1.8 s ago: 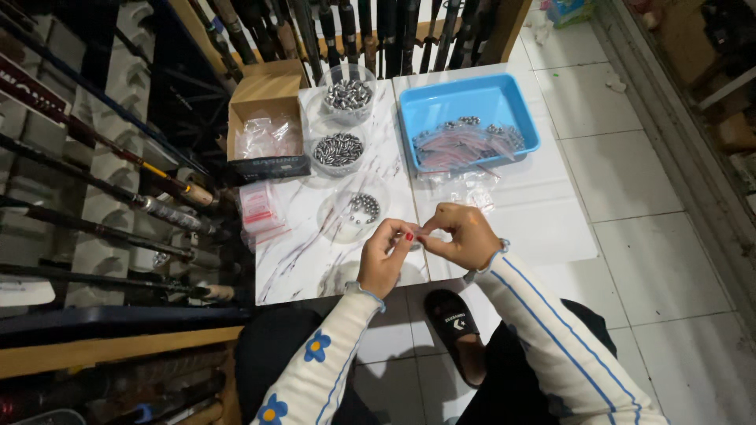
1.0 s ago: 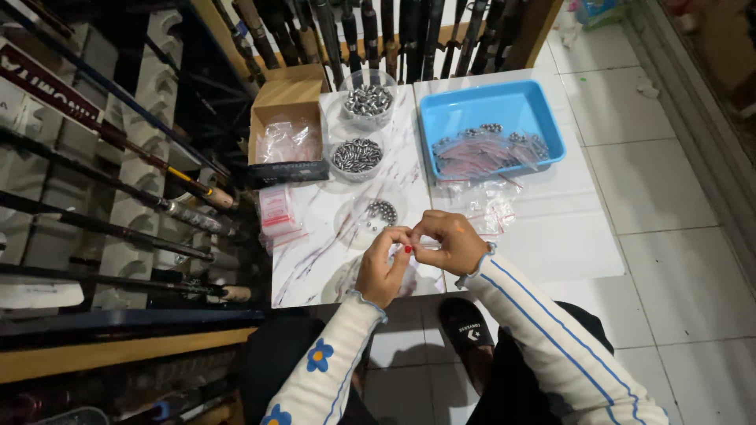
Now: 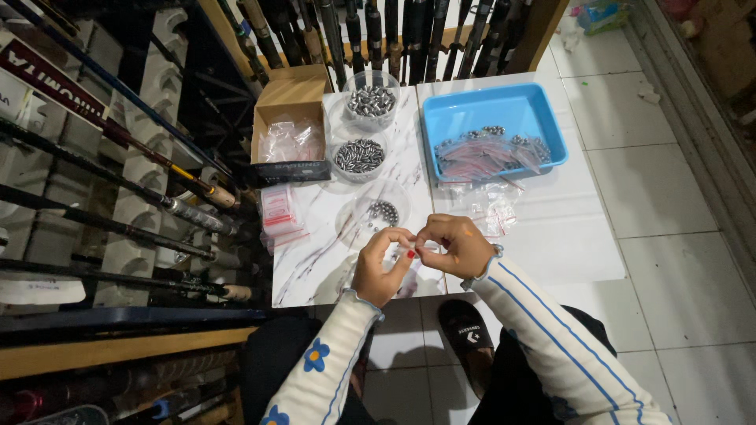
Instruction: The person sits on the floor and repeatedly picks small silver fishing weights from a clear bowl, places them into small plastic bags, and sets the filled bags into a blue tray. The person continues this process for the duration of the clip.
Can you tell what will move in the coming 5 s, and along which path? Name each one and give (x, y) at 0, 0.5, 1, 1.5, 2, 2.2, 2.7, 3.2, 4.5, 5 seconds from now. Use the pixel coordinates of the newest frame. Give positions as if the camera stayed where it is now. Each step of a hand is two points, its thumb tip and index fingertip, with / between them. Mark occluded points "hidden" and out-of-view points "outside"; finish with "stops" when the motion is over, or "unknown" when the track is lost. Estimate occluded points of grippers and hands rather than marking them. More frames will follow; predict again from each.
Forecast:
small clear zip bag with red stripe: (415, 255) (414, 253) (413, 255) (413, 253) (455, 249) (512, 168) (506, 158) (510, 153) hidden hidden
left hand: (413, 250)/(406, 248) (411, 249)/(404, 248) (409, 246)/(404, 247) (404, 244)/(404, 244) (415, 249)/(419, 251) (416, 245)/(416, 246) (423, 244)/(425, 245) (427, 251)/(427, 251) (427, 261)/(413, 228) (430, 267)/(427, 237)
right hand: (415, 250)/(419, 247) (416, 247)/(422, 246) (420, 249)/(425, 246) (418, 245)/(423, 244) (463, 236)/(463, 230) (516, 165)/(518, 165) (516, 162)/(523, 160) (516, 191)/(526, 191) (421, 255)/(423, 251) (428, 260)/(427, 256)

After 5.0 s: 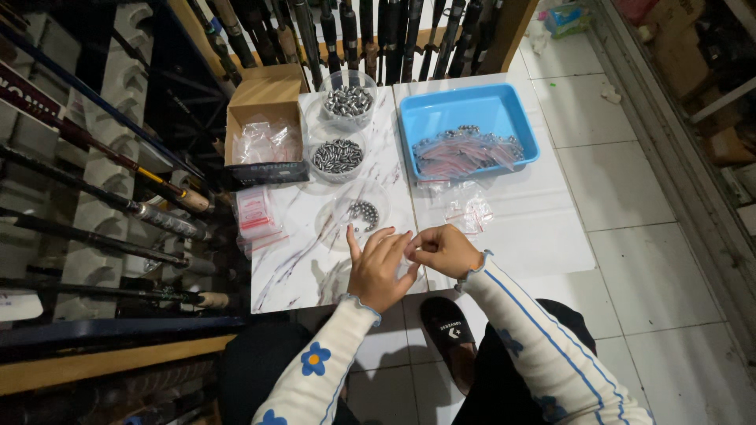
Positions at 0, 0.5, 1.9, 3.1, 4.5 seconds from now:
small clear zip bag with red stripe: (408, 253) (409, 252) (393, 252) (392, 253) (389, 243)
left hand: (414, 264)/(411, 235) (415, 263)/(412, 236) (377, 235)/(409, 229) stops
right hand: (412, 258)/(411, 254) (412, 252)/(417, 249) (418, 196)/(418, 198) (401, 238)/(398, 236) (394, 226)/(375, 220)

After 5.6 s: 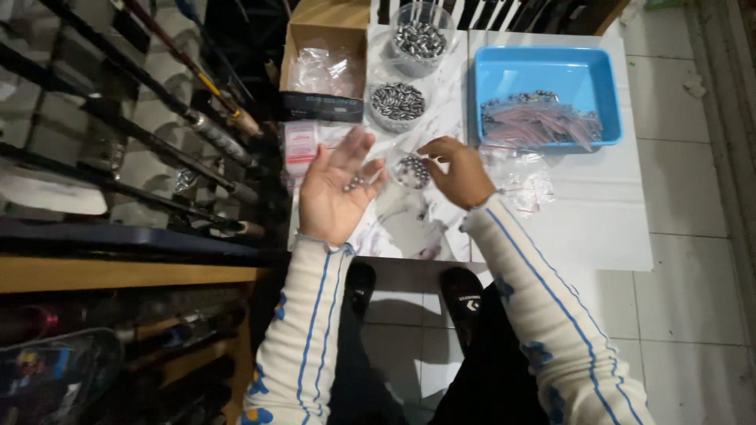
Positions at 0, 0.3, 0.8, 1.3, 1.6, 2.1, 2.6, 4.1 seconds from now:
small clear zip bag with red stripe: (358, 169) (335, 167) (352, 169) (352, 167) (353, 167) (359, 170) (398, 181) (422, 190)
handful of silver fishing weights: hidden hidden hidden hidden hidden (473, 145) (492, 146) (476, 132)
left hand: (321, 146)/(357, 129) (299, 147)/(335, 129) (319, 149)/(354, 132) (319, 146)/(355, 131) (321, 144)/(356, 131) (328, 144)/(363, 133) (376, 156)/(403, 149) (410, 171)/(439, 168)
right hand: (423, 163)/(417, 152) (376, 180)/(408, 165) (384, 185)/(406, 185) (386, 169)/(408, 189) (392, 168)/(406, 178) (477, 122)/(475, 125) (490, 117)/(486, 126) (481, 133)/(464, 117)

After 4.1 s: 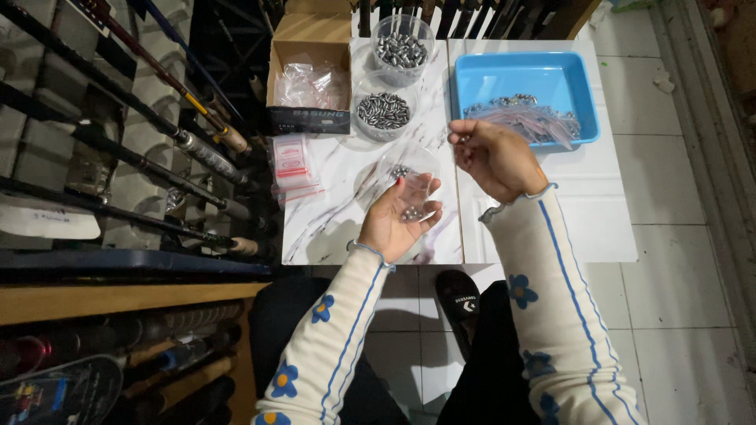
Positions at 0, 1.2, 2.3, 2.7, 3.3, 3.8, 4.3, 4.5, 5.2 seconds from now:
small clear zip bag with red stripe: (413, 197) (416, 198) (415, 199) (413, 199) (420, 201) (442, 205) (445, 214) (440, 214) (444, 206)
left hand: (400, 179)/(428, 175) (402, 180)/(429, 178) (404, 179)/(431, 177) (402, 179)/(430, 177) (411, 182)/(437, 178) (433, 194)/(432, 194) (441, 205)/(441, 207) (435, 201)/(436, 204) (454, 227)/(454, 203)
right hand: (467, 139)/(449, 125) (422, 170)/(415, 166) (440, 149)/(439, 153) (434, 164)/(431, 151) (433, 197)/(434, 190) (451, 206)/(452, 198) (443, 211)/(446, 206) (445, 210)/(447, 204) (457, 177)/(460, 179)

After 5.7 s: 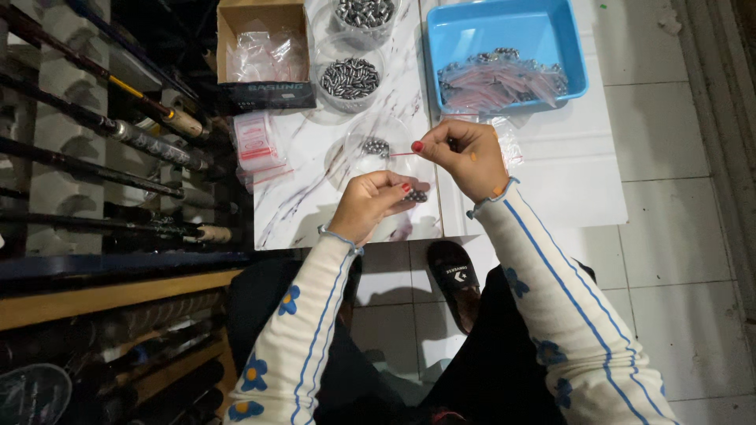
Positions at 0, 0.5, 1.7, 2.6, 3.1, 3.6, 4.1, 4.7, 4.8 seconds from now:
small clear zip bag with red stripe: (409, 178) (412, 176) (408, 182) (399, 163) (390, 168) (387, 158) (376, 156) (379, 161) (381, 161)
left hand: (411, 187)/(416, 185) (417, 200)/(419, 169) (416, 196)/(416, 182) (403, 182)/(400, 167) (392, 173)/(387, 161) (388, 172)/(390, 160) (372, 164)/(379, 157) stops
right hand: (414, 145)/(419, 145) (419, 142)/(426, 144) (410, 155)/(416, 150) (410, 177)/(411, 164) (403, 189)/(407, 180) (407, 159)/(404, 165) (400, 171)/(399, 170) (391, 183)/(399, 174) (388, 185)/(396, 174)

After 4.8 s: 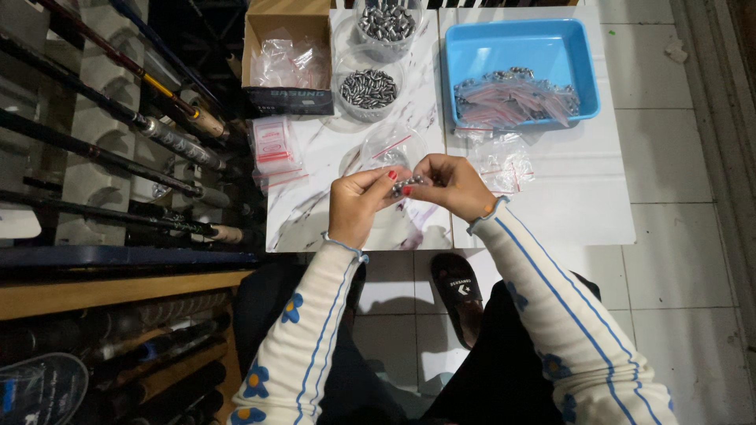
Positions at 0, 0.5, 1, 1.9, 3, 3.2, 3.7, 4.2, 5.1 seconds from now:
small clear zip bag with red stripe: (398, 169) (413, 202) (533, 104) (526, 107) hidden hidden hidden hidden hidden
small clear zip bag with red stripe: hidden hidden hidden hidden (426, 147) (421, 166) (408, 174) (403, 143) (387, 171)
left hand: (395, 172)/(401, 167) (418, 197)/(423, 195) (431, 206)/(433, 185) (408, 181)/(415, 167) (417, 165)/(415, 157) (415, 171)/(413, 165) (408, 178)/(406, 164) (410, 183)/(397, 154) (384, 152)/(379, 158)
right hand: (404, 193)/(412, 183) (418, 193)/(414, 174) (544, 95)/(543, 93) (544, 116)/(551, 112) (442, 153)/(450, 140) (427, 174)/(434, 166) (418, 173)/(424, 170) (436, 145)/(428, 142) (402, 153)/(392, 152)

